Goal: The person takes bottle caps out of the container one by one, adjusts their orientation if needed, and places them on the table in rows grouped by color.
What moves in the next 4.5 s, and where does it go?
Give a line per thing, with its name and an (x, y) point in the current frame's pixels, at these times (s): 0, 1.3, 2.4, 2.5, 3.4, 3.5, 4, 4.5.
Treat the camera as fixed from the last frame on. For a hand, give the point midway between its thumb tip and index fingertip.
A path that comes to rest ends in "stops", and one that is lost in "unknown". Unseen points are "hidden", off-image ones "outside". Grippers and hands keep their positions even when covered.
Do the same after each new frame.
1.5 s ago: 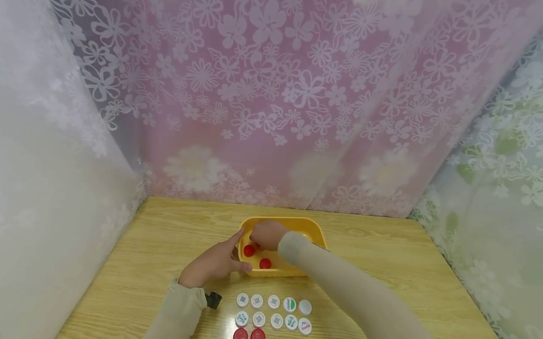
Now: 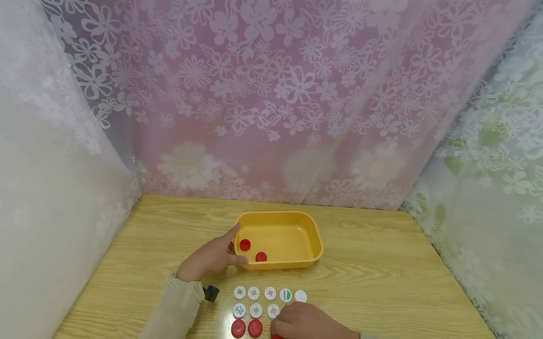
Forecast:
red bottle cap: (261, 257) (261, 257) hidden hidden hidden hidden hidden (272, 255)
right hand: (279, 338) (277, 337) (262, 256) (263, 256) (268, 257) (267, 257) (266, 257) (274, 258)

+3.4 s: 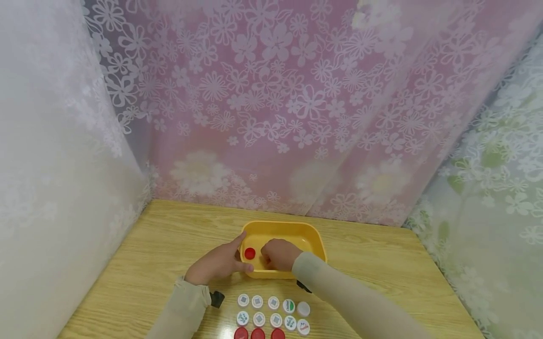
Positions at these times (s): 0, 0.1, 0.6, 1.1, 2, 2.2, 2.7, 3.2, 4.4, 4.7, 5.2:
red bottle cap: hidden hidden hidden (278, 262) hidden hidden (291, 334) stops
red bottle cap: (249, 253) (249, 253) (249, 253) (249, 253) (249, 253) (249, 253) (249, 253) (249, 252) (265, 243) (292, 278) (313, 321)
right hand: (273, 264) (272, 264) (271, 265) (280, 265) outside outside (275, 252) (256, 253) (266, 246) (292, 281) (313, 322)

